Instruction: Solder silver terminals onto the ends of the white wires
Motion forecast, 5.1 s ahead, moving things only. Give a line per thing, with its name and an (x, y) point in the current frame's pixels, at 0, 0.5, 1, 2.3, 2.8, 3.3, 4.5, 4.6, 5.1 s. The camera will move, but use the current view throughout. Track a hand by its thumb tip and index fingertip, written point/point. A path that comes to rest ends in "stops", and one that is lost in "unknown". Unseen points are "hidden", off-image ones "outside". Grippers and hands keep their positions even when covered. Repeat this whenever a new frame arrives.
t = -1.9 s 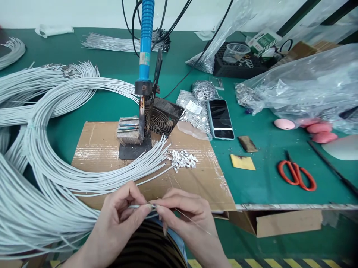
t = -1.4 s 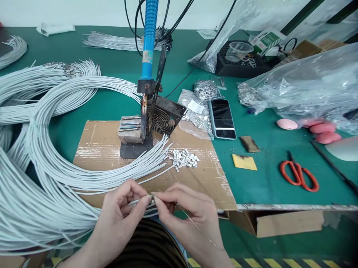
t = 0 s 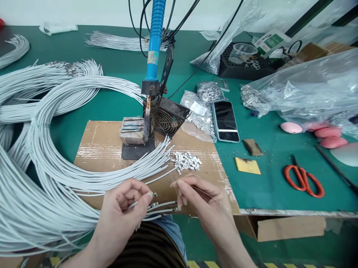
white wire: (135, 204) (137, 207) (135, 199) (135, 193) (139, 195) (135, 193) (135, 181) (136, 181) (138, 179)
thin solder wire: (208, 196) (195, 222) (188, 186) (187, 190) (188, 202) (184, 197) (217, 181) (211, 181) (190, 184)
small silver terminal: hidden hidden hidden hidden hidden hidden (185, 159) (179, 161) (155, 174)
left hand: (156, 194)/(148, 199) (156, 198)/(150, 205) (156, 191)/(149, 197) (150, 182)/(145, 188) (150, 185)/(149, 190) (151, 186)/(146, 191) (151, 175)/(147, 178) (152, 176)/(148, 178) (154, 175)/(149, 180)
right hand: (177, 180)/(172, 187) (156, 193)/(161, 211) (168, 175)/(162, 184) (168, 175)/(162, 184) (155, 186)/(150, 189) (161, 182)/(154, 192) (186, 157)/(186, 160) (180, 162)/(180, 163) (158, 170)/(154, 170)

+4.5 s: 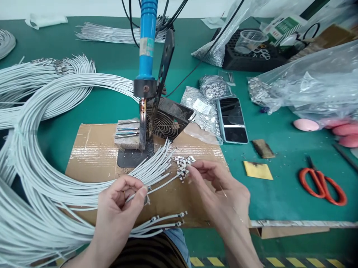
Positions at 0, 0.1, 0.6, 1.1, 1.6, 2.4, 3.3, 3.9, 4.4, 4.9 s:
white wire: (131, 197) (132, 197) (134, 196) (134, 194) (132, 188) (128, 174) (127, 165) stops
thin solder wire: (226, 196) (219, 197) (195, 203) (194, 205) (178, 194) (181, 197) (182, 183) (180, 179) stops
small silver terminal: (187, 167) (181, 171) (154, 189) (153, 188) (154, 181) (147, 164) (145, 156) stops
left hand: (149, 190)/(144, 192) (150, 190)/(145, 193) (152, 189)/(147, 196) (152, 189)/(148, 195) (147, 183)/(145, 188) (138, 166)/(139, 173) (141, 159)/(140, 162) (139, 154)/(138, 158) (141, 156)/(138, 159) (141, 157)/(139, 159)
right hand: (188, 166)/(188, 168) (182, 172)/(182, 172) (156, 183)/(151, 186) (156, 183)/(151, 181) (182, 179)/(169, 165) (158, 171)/(158, 182) (155, 162)/(157, 171) (155, 159)/(157, 167) stops

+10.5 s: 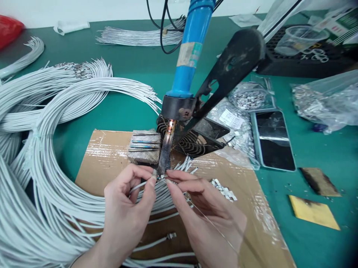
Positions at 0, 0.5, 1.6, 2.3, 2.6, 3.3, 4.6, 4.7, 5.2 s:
white wire: (138, 186) (138, 186) (139, 187) (138, 186) (138, 187) (140, 201) (147, 261) (149, 265) (157, 256)
thin solder wire: (210, 223) (209, 223) (209, 224) (207, 225) (205, 227) (254, 249) outside outside outside
small silver terminal: (162, 177) (162, 177) (162, 178) (162, 178) (161, 178) (163, 190) (173, 241) stops
left hand: (156, 178)/(154, 183) (156, 179)/(154, 182) (158, 181)/(154, 186) (156, 180)/(155, 186) (155, 181)/(154, 186) (153, 188)/(155, 197) (163, 251)/(158, 249) (165, 252)/(160, 251) (166, 253)/(161, 253)
right hand: (168, 182)/(173, 193) (169, 182)/(174, 196) (170, 184)/(172, 195) (168, 182)/(169, 191) (168, 181)/(168, 191) (216, 186)/(195, 197) (182, 236)/(181, 258) (181, 235)/(179, 257) (179, 233)/(179, 255)

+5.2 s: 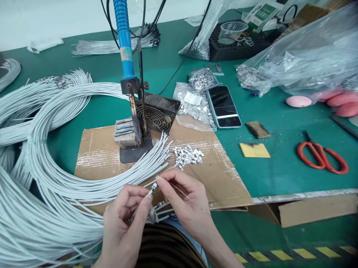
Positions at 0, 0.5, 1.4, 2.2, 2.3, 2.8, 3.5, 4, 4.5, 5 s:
white wire: (145, 198) (146, 197) (167, 214) hidden hidden hidden hidden hidden hidden hidden
white wire: (149, 185) (149, 185) (149, 185) (148, 194) (148, 195) (148, 202) (149, 199) (152, 206) (148, 214) (136, 241)
thin solder wire: (187, 197) (187, 197) (233, 173) (235, 196) (235, 198) (186, 202) (187, 201) (184, 202) (184, 219) hidden
small silver terminal: (154, 185) (155, 184) (180, 213) hidden hidden hidden hidden hidden hidden hidden
left hand: (150, 193)/(149, 198) (149, 192)/(148, 198) (155, 210)/(161, 215) outside (181, 216)/(174, 228) (153, 194)/(149, 205) (154, 196)/(154, 211) (155, 200)/(155, 218) (156, 209)/(150, 221) (138, 237)/(145, 236)
right hand: (156, 176)/(159, 191) (157, 176)/(160, 192) (248, 157)/(209, 161) (199, 163)/(190, 172) (200, 165)/(187, 176) (150, 196)/(144, 194) (157, 193)/(149, 191) (155, 197)/(152, 197) (153, 208)/(152, 211) (311, 148)/(318, 142)

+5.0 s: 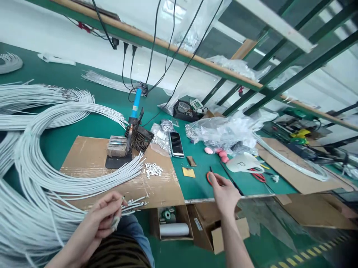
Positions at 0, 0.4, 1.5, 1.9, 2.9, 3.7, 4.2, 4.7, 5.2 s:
white wire: (121, 204) (120, 198) (126, 203) (127, 202) (129, 185) (123, 193) (122, 196) (129, 187) (122, 192)
thin solder wire: hidden hidden (166, 221) (166, 223) (151, 190) (153, 189) (160, 191) (154, 188) (148, 186)
red-handled scissors: (210, 176) (201, 181) (146, 214) (152, 211) (198, 170) stops
left hand: (126, 196)/(124, 207) (125, 191)/(126, 199) (128, 197)/(132, 210) (129, 194)/(135, 207) (131, 179)/(125, 192) (134, 186)/(128, 198) (134, 188)/(129, 201) (132, 180)/(130, 189) (134, 186)/(130, 192)

